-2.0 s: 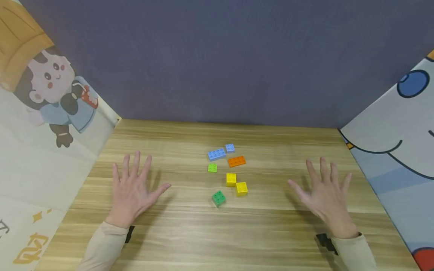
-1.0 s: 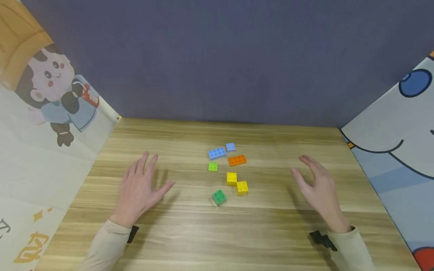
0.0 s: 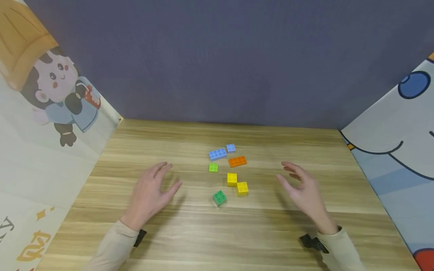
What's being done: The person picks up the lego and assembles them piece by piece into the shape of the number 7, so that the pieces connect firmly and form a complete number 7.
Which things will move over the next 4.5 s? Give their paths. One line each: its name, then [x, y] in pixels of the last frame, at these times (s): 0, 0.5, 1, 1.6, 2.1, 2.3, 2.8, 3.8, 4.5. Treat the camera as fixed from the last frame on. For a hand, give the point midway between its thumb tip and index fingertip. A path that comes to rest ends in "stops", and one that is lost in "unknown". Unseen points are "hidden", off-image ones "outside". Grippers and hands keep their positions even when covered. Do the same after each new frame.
left hand: [177, 175] [185, 181] [193, 184] [204, 191] [213, 197] [216, 199] [221, 199] stops
right hand: [283, 171] [273, 176] [268, 179] [258, 184] [251, 187] [249, 188] stops

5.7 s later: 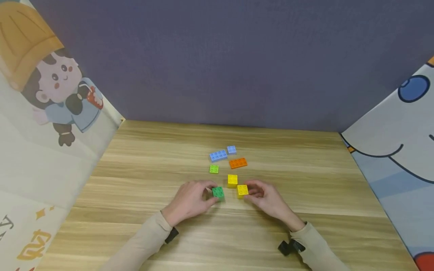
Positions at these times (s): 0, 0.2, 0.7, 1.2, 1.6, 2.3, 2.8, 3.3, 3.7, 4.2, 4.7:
dark green square lego brick: [218, 193] [218, 192] [219, 190] [220, 186] [223, 185] [229, 183] [232, 184] [236, 184] [237, 185] [240, 187] [242, 187]
left hand: [220, 196] [220, 195] [221, 192] [223, 189] [225, 187] [231, 185] [234, 185] [238, 186] [240, 187] [243, 188] [244, 189]

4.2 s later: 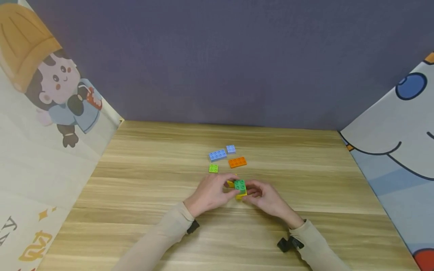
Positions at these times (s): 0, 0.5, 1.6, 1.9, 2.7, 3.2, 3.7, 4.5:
left hand: [242, 187] [244, 188] [246, 189] [245, 189] [245, 189] [240, 185] [235, 181] [234, 180]

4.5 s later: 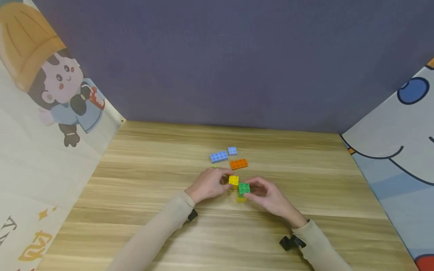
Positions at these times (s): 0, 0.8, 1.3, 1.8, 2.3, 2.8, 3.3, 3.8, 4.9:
yellow square lego brick: [233, 181] [232, 180] [232, 178] [231, 177] [230, 176] [234, 176] [235, 174] [235, 174] [245, 176]
left hand: [236, 182] [234, 181] [233, 180] [232, 177] [231, 177] [234, 176] [236, 175] [236, 175] [246, 177]

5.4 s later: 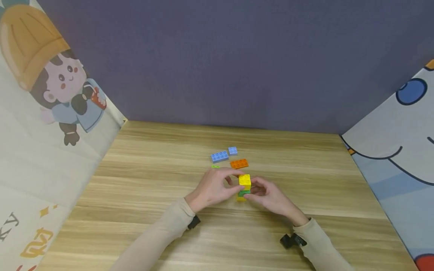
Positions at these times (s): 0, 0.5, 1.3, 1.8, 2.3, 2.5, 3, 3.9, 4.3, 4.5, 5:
yellow square lego brick: [245, 181] [247, 184] [244, 190] stops
left hand: [247, 184] [249, 186] [245, 193] [245, 193] [245, 193] [245, 193] [245, 192] [245, 192] [243, 192] [238, 190] [236, 186]

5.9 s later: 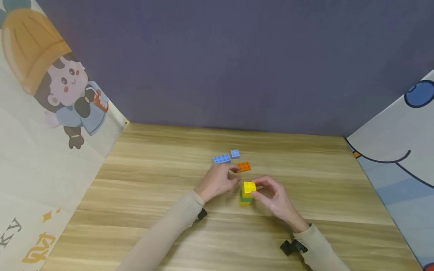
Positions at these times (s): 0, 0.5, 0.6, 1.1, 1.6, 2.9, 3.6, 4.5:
left hand: [242, 176] [242, 173] [242, 172] [243, 170] [242, 167] [243, 166] [246, 166] [244, 171]

